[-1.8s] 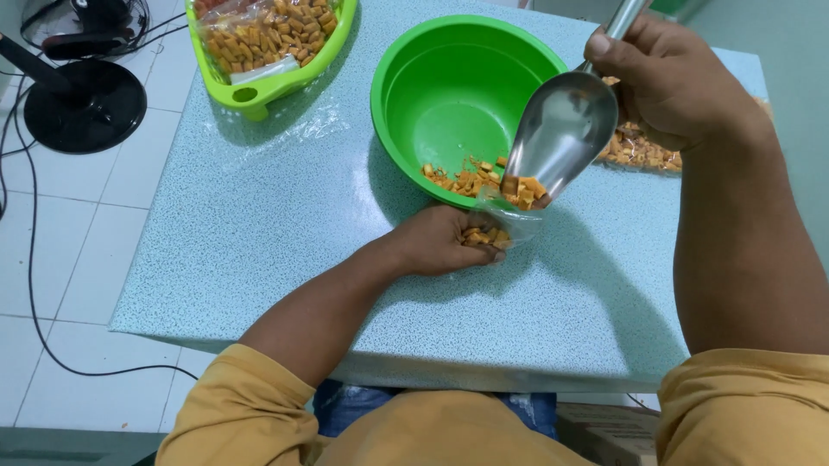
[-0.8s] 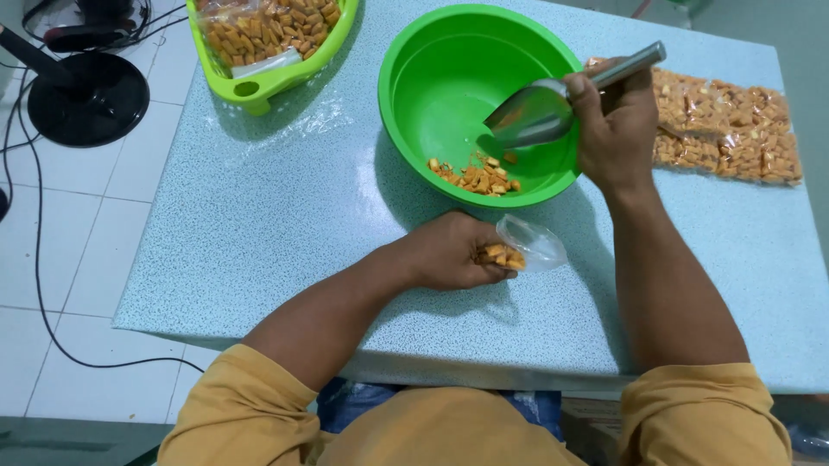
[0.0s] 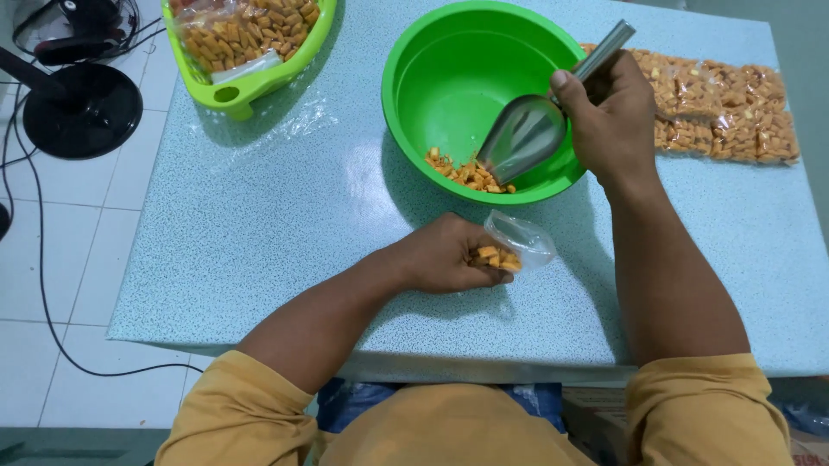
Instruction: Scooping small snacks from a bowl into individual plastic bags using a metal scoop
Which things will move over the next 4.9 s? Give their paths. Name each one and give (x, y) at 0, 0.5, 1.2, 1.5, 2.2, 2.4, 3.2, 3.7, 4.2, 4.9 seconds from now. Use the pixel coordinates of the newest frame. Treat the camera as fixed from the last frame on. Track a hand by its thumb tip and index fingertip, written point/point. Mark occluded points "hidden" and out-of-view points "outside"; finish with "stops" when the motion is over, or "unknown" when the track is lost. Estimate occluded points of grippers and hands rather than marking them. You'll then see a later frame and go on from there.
metal scoop: (538, 124) (512, 133) (474, 118) (490, 103) (480, 89) (466, 84) (502, 103) (568, 100) (567, 135) (499, 98)
small clear plastic bag of snacks: (508, 250) (498, 233) stops
left hand: (505, 282)/(516, 259) (497, 261)/(502, 243) (495, 261)/(490, 256) stops
right hand: (560, 74)/(575, 75) (533, 84)/(548, 84) (492, 58)/(495, 69) (517, 41)/(518, 56) (510, 28)/(513, 30) (495, 29)/(500, 32) (527, 38)/(531, 56) (606, 17)/(600, 34) (610, 51)/(607, 40) (533, 35)/(537, 32)

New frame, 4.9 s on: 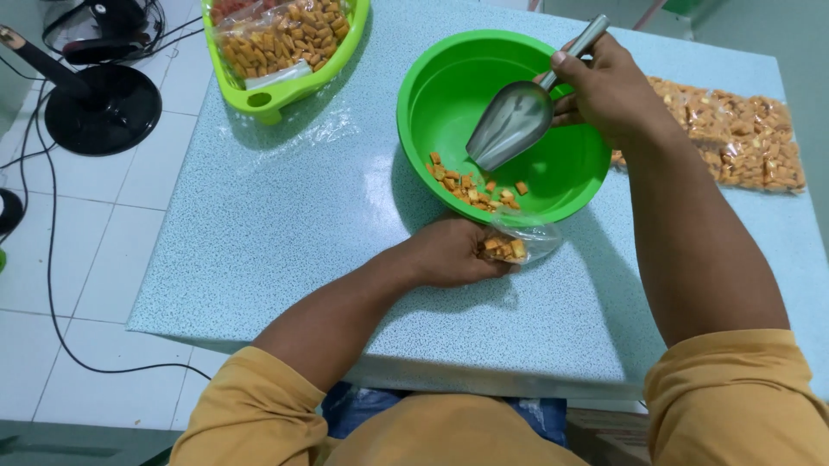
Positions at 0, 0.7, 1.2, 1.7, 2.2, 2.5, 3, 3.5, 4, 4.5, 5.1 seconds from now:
metal scoop: (521, 114) (526, 124) (566, 116) (588, 150) (550, 112) (518, 117) (516, 136) (565, 117) (589, 155) (536, 113) (504, 146)
left hand: (514, 272)/(502, 263) (511, 271)/(506, 259) (517, 272)/(502, 261) (514, 272)/(508, 256) (523, 276)/(503, 265) (521, 271)/(495, 269) (524, 270)/(501, 270) (522, 269)/(492, 268) (522, 268)/(486, 275) (507, 266)/(497, 259) (512, 268)/(497, 259)
right hand: (557, 57)/(560, 54) (550, 64)/(552, 73) (601, 48)/(605, 67) (626, 72)/(625, 66) (591, 46)/(591, 48) (545, 58)/(551, 57) (540, 74)/(541, 77) (606, 45)/(603, 57) (637, 77)/(626, 70) (575, 52)/(579, 49) (517, 86)/(517, 88)

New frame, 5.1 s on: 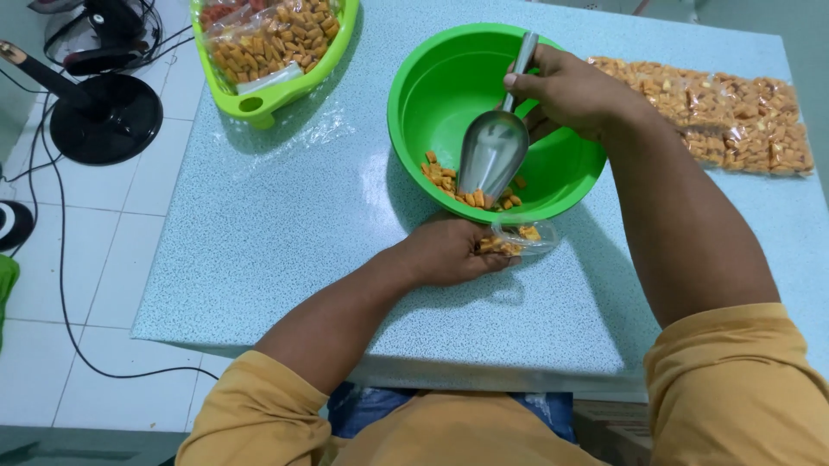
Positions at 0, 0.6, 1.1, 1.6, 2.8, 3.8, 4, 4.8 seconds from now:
metal scoop: (497, 140) (545, 109) (577, 109) (542, 103) (541, 102) (546, 90) (538, 96) (518, 127)
green plastic bowl: (496, 124) (496, 124) (496, 124) (496, 124) (496, 124) (482, 111) stops
left hand: (510, 263)/(495, 255) (508, 261)/(493, 260) (510, 260)/(485, 263) (506, 260)/(485, 262) (506, 263)/(486, 260) (507, 277)/(512, 259) (510, 274)/(517, 254) (515, 268)/(515, 263)
right hand: (508, 79)/(508, 80) (577, 30)/(574, 43) (631, 26)/(598, 53) (549, 41)/(559, 37) (590, 35)/(594, 28) (578, 56)/(596, 45) (571, 61)/(588, 48) (569, 80)/(597, 52)

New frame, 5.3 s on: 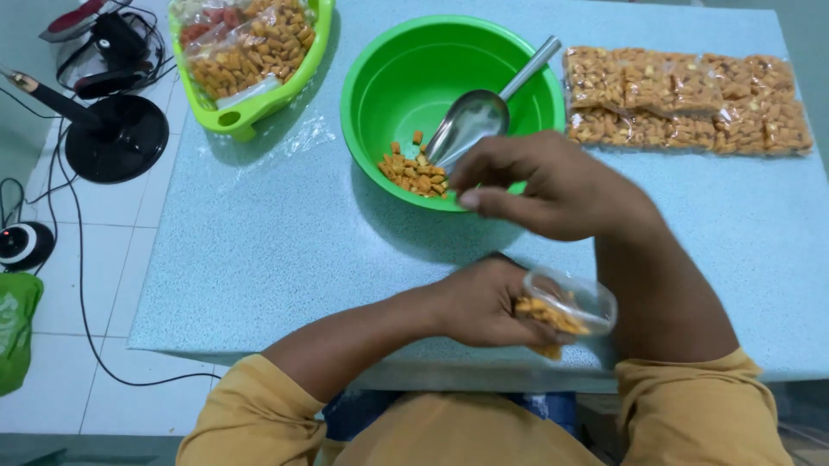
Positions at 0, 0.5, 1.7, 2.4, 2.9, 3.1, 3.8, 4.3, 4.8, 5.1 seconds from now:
small clear plastic bag of snacks: (560, 312) (748, 454) (736, 394) (728, 390) (733, 387) (731, 387) (722, 388) (520, 252) (488, 214) (492, 223)
left hand: (561, 343)/(570, 324) outside (716, 417)/(737, 407) (702, 416)/(728, 403) (714, 411)/(745, 392) (711, 414)/(737, 401) (708, 415)/(735, 409) (528, 275)/(527, 271) (500, 238)/(497, 235) (501, 246)/(490, 243)
right hand: (468, 206)/(453, 190) (342, 327)/(337, 334) (356, 338)/(384, 327) (340, 330)/(358, 324) (346, 345)/(367, 332) (345, 341)/(340, 328) (396, 287)/(433, 275) (421, 208)/(430, 210) (562, 188)/(538, 183) (513, 207)/(497, 175)

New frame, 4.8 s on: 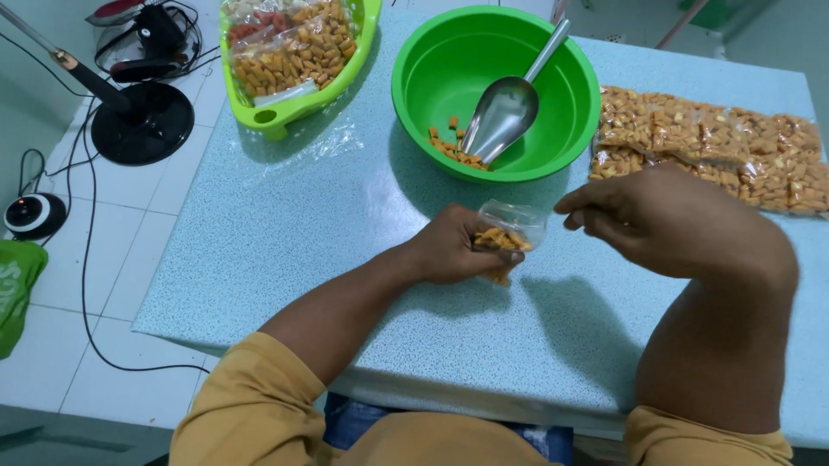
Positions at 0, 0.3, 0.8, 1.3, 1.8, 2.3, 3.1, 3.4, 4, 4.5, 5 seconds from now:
small clear plastic bag of snacks: (506, 237) (509, 247) (517, 241) (514, 213) (519, 220) (516, 270) (518, 245) (505, 224) (520, 262) (507, 269) (514, 265)
left hand: (517, 262)/(513, 259) (516, 270)/(504, 267) (516, 270)/(527, 246) (515, 241)/(521, 213) (517, 249)/(524, 226) (509, 292)/(503, 287) (510, 272)/(512, 266) (515, 247)/(519, 237) (507, 288)/(512, 281) (509, 284)/(495, 284) (508, 282)/(501, 284)
right hand: (585, 220)/(560, 212) (536, 233)/(521, 199) (543, 217)/(537, 208) (576, 238)/(570, 201) (589, 206)/(587, 202) (552, 263)/(518, 247) (624, 213)/(635, 203) (534, 212)/(541, 205) (579, 229)/(546, 210) (527, 257)/(519, 254) (534, 239)/(536, 239)

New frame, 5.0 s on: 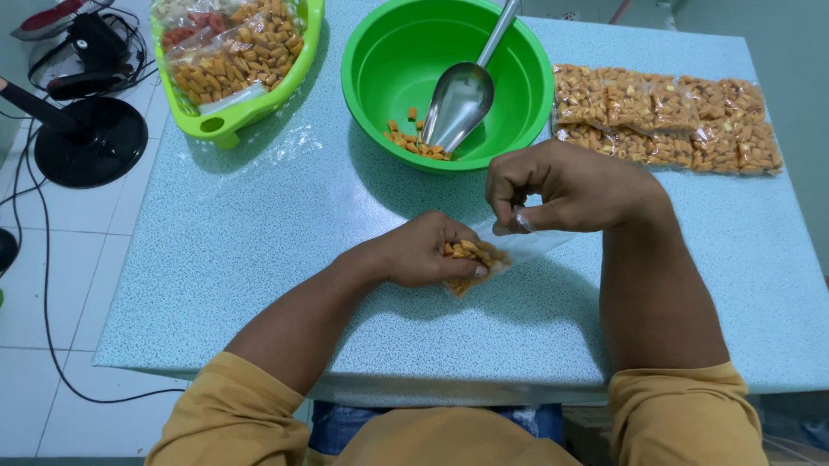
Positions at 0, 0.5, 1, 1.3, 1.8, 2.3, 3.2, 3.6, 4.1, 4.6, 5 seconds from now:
small clear plastic bag of snacks: (486, 252) (488, 250) (481, 213) (478, 209) (483, 214) (484, 217) (485, 210) (484, 204) (481, 201) (485, 205) (491, 236)
left hand: (481, 270)/(475, 272) (484, 266)/(479, 271) (484, 238)/(487, 229) (479, 232)/(486, 217) (480, 239)/(482, 234) (479, 241)/(475, 246) (479, 238)/(489, 219) (479, 234)/(483, 225) (480, 228)/(475, 233) (481, 231)/(475, 236) (483, 261)/(480, 260)
right hand: (501, 225)/(502, 224) (515, 214)/(514, 213) (547, 204)/(540, 166) (517, 189)/(510, 179) (553, 184)/(532, 151) (569, 150)/(568, 141) (531, 124)/(542, 115) (548, 111)/(568, 100) (532, 108)/(539, 112) (544, 145)/(539, 126) (518, 187)/(509, 175)

